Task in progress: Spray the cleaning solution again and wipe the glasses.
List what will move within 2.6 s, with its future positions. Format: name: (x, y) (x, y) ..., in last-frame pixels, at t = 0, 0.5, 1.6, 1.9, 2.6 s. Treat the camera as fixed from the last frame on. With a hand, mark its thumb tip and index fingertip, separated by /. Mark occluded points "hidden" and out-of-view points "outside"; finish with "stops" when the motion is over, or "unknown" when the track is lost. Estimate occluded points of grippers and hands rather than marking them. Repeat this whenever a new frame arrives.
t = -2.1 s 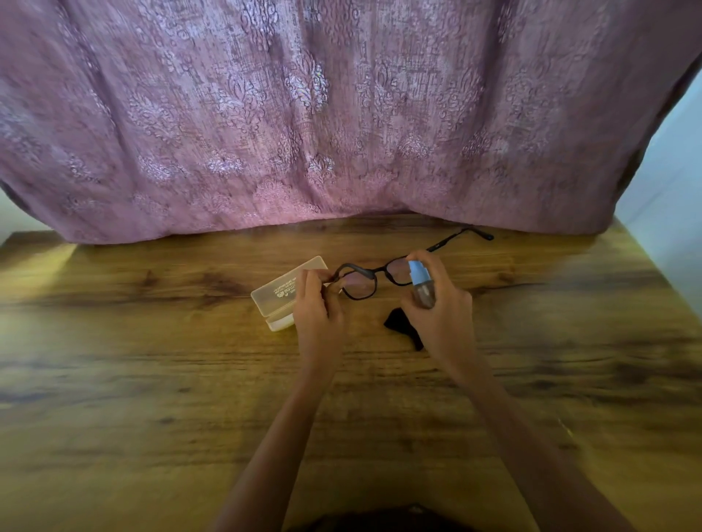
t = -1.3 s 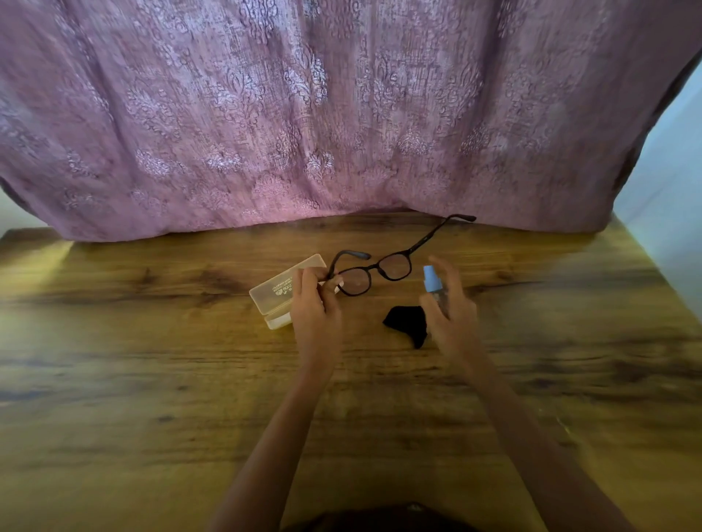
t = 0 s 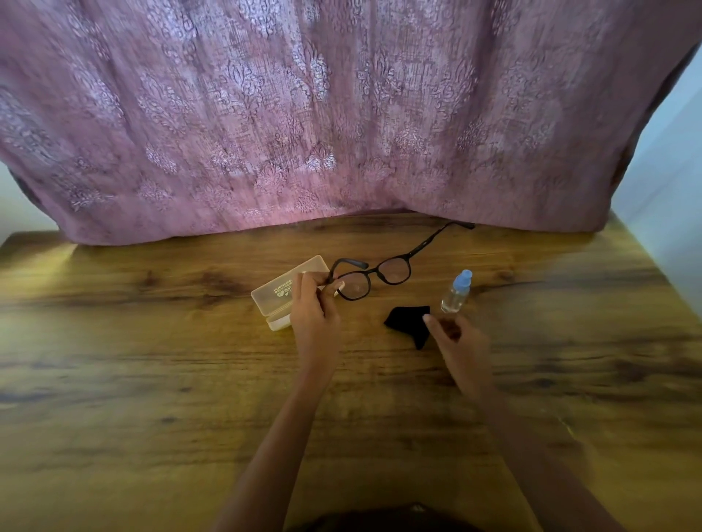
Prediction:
black cleaning cloth: (409, 324) (388, 310) (382, 299) stops
left hand: (325, 284)/(332, 279) (325, 286)/(332, 280) (351, 273)/(357, 307) (352, 294)/(351, 317) (354, 289)/(353, 313)
right hand: (426, 317)/(432, 327) (391, 301)/(399, 306) (381, 284)/(387, 275) (384, 284)/(386, 274) (378, 288)/(373, 273)

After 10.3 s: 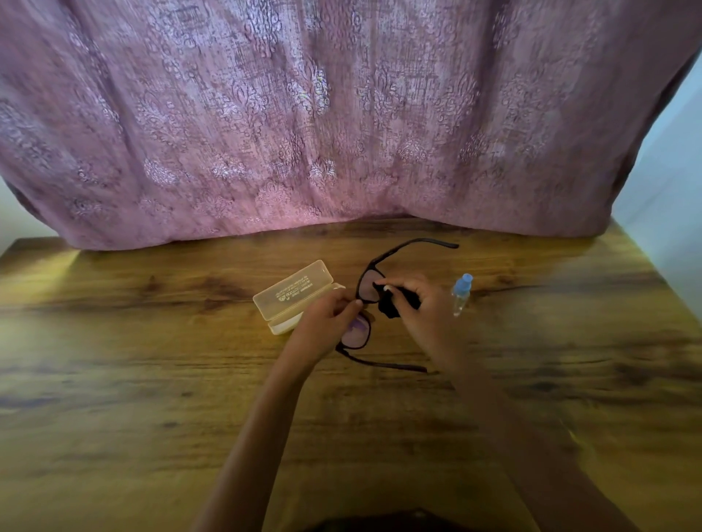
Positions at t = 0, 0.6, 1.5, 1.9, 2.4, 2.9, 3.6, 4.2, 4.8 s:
black cleaning cloth: (395, 301) (392, 303) (393, 292) (381, 308) (388, 296) (384, 314) (381, 316) (386, 296) (386, 302)
left hand: (360, 299)/(367, 304) (358, 295)/(364, 300) (358, 294)/(364, 301) (357, 296)/(363, 302) (357, 295)/(360, 299) (352, 290)/(358, 301) (350, 296)/(357, 306) (351, 292)/(359, 298) (349, 290)/(353, 293)
right hand: (389, 285)/(379, 280) (388, 297)/(377, 284) (383, 288)/(376, 274) (375, 300)/(368, 292) (384, 283)/(379, 272) (379, 302)/(368, 289) (374, 303)/(363, 293) (381, 284)/(376, 271) (379, 292)/(370, 282)

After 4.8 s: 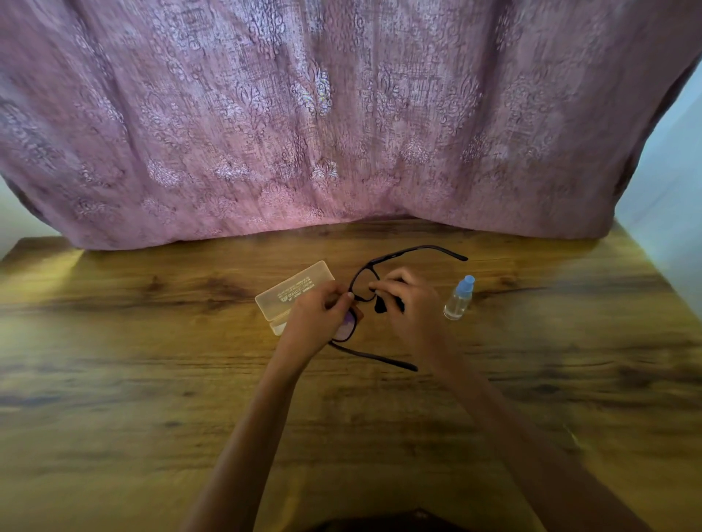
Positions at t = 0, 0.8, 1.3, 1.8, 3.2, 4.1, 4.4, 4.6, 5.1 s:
black-framed glasses: (353, 301) (354, 299) (358, 300) (350, 284) (356, 285) (351, 294) (352, 296) (351, 296) (352, 282)
black cleaning cloth: (387, 303) (384, 303) (385, 289) (380, 313) (388, 293) (372, 283) (381, 279) (392, 276) (430, 263)
left hand: (350, 291)/(355, 294) (352, 289)/(356, 296) (356, 292)/(360, 299) (346, 277)/(351, 285) (351, 279)/(361, 286) (357, 284)/(370, 277) (363, 283)/(370, 284) (360, 283)/(361, 293) (345, 279)/(345, 291)
right hand: (381, 293)/(372, 283) (379, 291)/(371, 282) (381, 276)/(374, 265) (362, 304)/(357, 279) (378, 277)/(374, 260) (392, 281)/(374, 267) (400, 281)/(380, 267) (399, 278)/(386, 265) (422, 265)/(418, 252)

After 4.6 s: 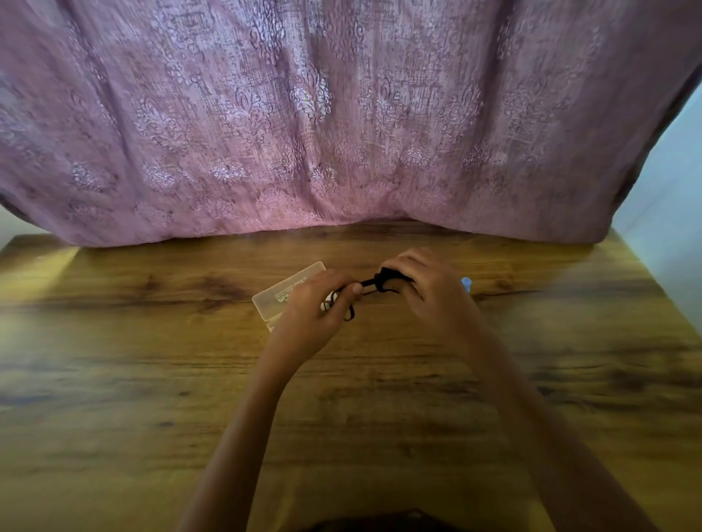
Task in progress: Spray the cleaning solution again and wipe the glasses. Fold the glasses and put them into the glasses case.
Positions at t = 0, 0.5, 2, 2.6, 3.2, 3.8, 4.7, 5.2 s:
black-framed glasses: (349, 296) (350, 283) (390, 242) (366, 226) (367, 246) (354, 228) (384, 230) (393, 256)
black cleaning cloth: (389, 277) (427, 265) (423, 248) (390, 275) (372, 280) (370, 308) (396, 333) (409, 330)
left hand: (358, 283)/(359, 293) (344, 279)/(343, 292) (358, 281)/(368, 275) (362, 258)/(366, 256) (370, 248)/(373, 254) (351, 220)/(353, 234) (345, 263)/(347, 262) (342, 279)/(347, 275)
right hand: (397, 280)/(384, 267) (420, 266)/(415, 253) (421, 236)/(417, 234) (389, 265)/(384, 257) (363, 265)/(358, 261) (355, 301)/(359, 294) (393, 330)/(388, 317) (436, 257)/(423, 263)

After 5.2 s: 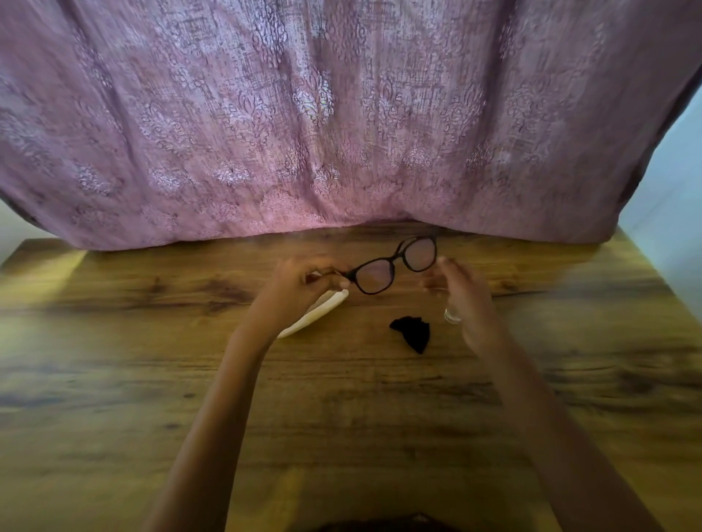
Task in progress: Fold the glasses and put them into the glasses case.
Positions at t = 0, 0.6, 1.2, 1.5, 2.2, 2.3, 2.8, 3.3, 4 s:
black-framed glasses: (396, 258) (387, 287) (369, 298) (366, 304) (358, 301) (358, 301) (352, 298) (366, 292) (363, 301)
translucent glasses case: (313, 314) (313, 314) (313, 314) (313, 314) (313, 314) (313, 314) (313, 314) (299, 299) (338, 300)
left hand: (345, 281)/(350, 277) (344, 281)/(331, 254) (327, 280)/(323, 270) (322, 285)/(323, 276) (314, 295)/(327, 287) (314, 297)/(329, 288) (308, 292)/(317, 293) (267, 307)/(259, 311) (304, 291)/(304, 289)
right hand: (440, 259)/(426, 264) (429, 267)/(431, 257) (406, 285)/(402, 277) (399, 294)/(394, 287) (396, 287)/(404, 271) (396, 288)/(397, 271) (387, 290)/(380, 278) (400, 283)/(399, 275) (394, 288)/(393, 283)

